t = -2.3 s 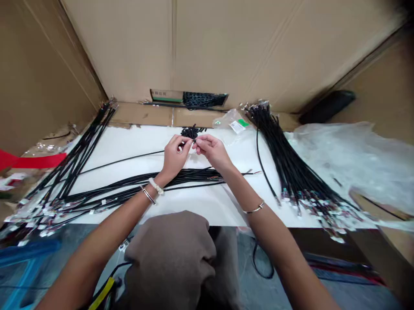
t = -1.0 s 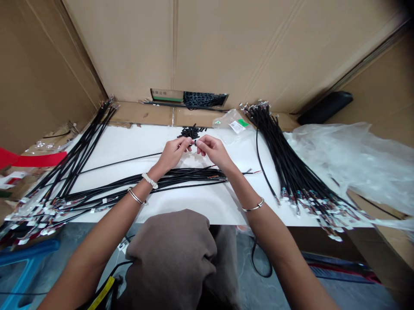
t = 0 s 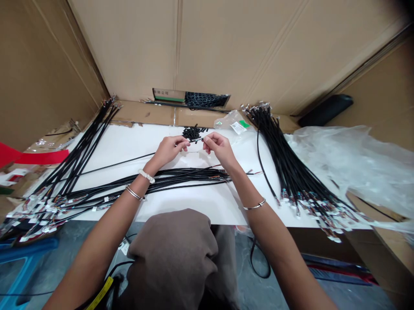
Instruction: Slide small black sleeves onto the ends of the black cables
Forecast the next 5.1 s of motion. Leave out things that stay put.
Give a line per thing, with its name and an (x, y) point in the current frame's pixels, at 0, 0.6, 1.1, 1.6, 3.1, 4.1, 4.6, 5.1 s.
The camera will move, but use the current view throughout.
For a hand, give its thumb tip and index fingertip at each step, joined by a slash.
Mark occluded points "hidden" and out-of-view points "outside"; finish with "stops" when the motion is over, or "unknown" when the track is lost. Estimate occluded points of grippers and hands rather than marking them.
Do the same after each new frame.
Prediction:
black cable: (120, 163) (122, 160) (122, 161) (122, 161) (131, 172) stops
black cable: hidden hidden hidden hidden hidden hidden (77, 166) (82, 141)
left hand: (188, 143)/(189, 148) (192, 148)/(192, 148) (194, 146)/(195, 144) (198, 145)/(196, 148) (165, 128)/(165, 134) (104, 124)/(105, 119) (111, 106)/(109, 102) (101, 65)/(101, 70)
right hand: (204, 137)/(205, 142) (197, 144)/(198, 151) (199, 140)/(201, 148) (200, 141)/(203, 148) (198, 139)/(197, 141) (193, 139)/(191, 138) (198, 133)/(204, 132) (202, 136)/(207, 136)

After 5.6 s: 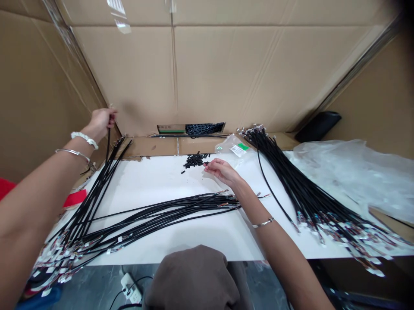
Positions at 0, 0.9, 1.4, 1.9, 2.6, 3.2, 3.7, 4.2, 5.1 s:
black cable: (99, 179) (138, 202) (139, 201) (133, 197) (133, 198) (131, 202) stops
left hand: (116, 111)/(117, 115) (204, 164)/(203, 160) (200, 171)/(201, 170) (196, 174)/(199, 173) (202, 174)/(201, 174) stops
right hand: (207, 165)/(213, 165) (214, 160)/(214, 161) (204, 166)/(206, 172) (203, 173)/(206, 176) (205, 168)/(205, 173) (204, 169)/(202, 173) (204, 170)/(204, 171) stops

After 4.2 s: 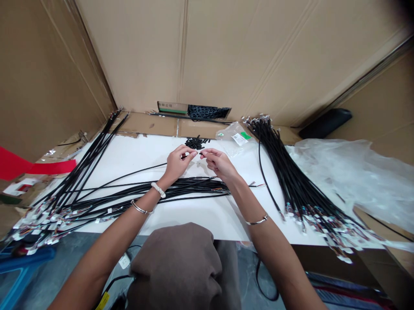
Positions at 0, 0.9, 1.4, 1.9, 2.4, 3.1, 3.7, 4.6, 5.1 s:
small black sleeve: (201, 152) (200, 153) (198, 154) (197, 158) stops
left hand: (196, 153)/(196, 154) (197, 154)/(197, 156) (198, 157)/(198, 155) (195, 161)/(196, 157) (190, 164)/(191, 168) (191, 161)/(192, 164) (192, 160)/(192, 162) (191, 161)/(191, 166) (192, 160)/(190, 166)
right hand: (203, 153)/(203, 154) (202, 154)/(203, 155) (199, 154)/(200, 155) (198, 156)/(199, 160) (195, 161)/(196, 164) stops

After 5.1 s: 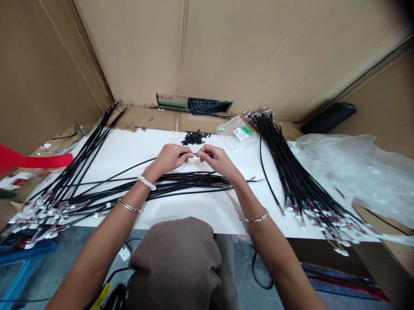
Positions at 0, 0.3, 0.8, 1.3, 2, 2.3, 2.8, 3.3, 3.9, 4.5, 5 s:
black cable: (120, 172) (120, 173) (121, 172) (124, 168) stops
left hand: (192, 154)/(191, 160) (193, 155)/(191, 161) (193, 153)/(192, 158) (199, 152)/(199, 153) (199, 152)/(199, 153) (199, 151)/(199, 153) (197, 150)/(197, 152) stops
right hand: (198, 152)/(199, 158) (198, 153)/(200, 160) (202, 147)/(204, 159) (199, 146)/(203, 156) (199, 149)/(202, 154) (200, 149)/(202, 154) (202, 153)/(199, 149) stops

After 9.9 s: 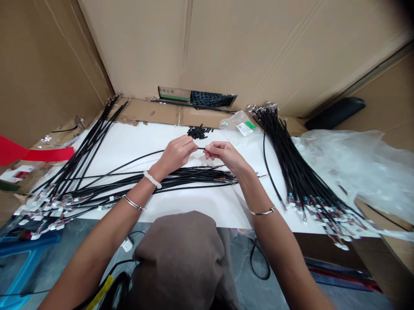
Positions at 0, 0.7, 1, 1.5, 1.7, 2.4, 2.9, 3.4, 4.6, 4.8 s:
black cable: (127, 164) (127, 164) (128, 165) (129, 160) (130, 162) (130, 173) (127, 174) (124, 173) hidden hidden
black cable: hidden hidden hidden hidden hidden hidden hidden hidden (101, 153) (116, 152)
left hand: (196, 147)/(195, 153) (197, 150)/(196, 156) (198, 147)/(196, 150) (202, 148)/(199, 150) (202, 148)/(199, 149) (208, 169)/(205, 170) (210, 168)/(206, 167) (189, 131)/(188, 134) (178, 117)/(178, 118) (188, 139)/(191, 137)
right hand: (204, 147)/(206, 154) (203, 148)/(204, 157) (208, 141)/(210, 151) (204, 142)/(207, 150) (206, 140)/(209, 149) (219, 142)/(218, 141) (204, 137)/(202, 137) (205, 132)/(204, 133) (217, 138)/(218, 136) (217, 138)/(216, 139)

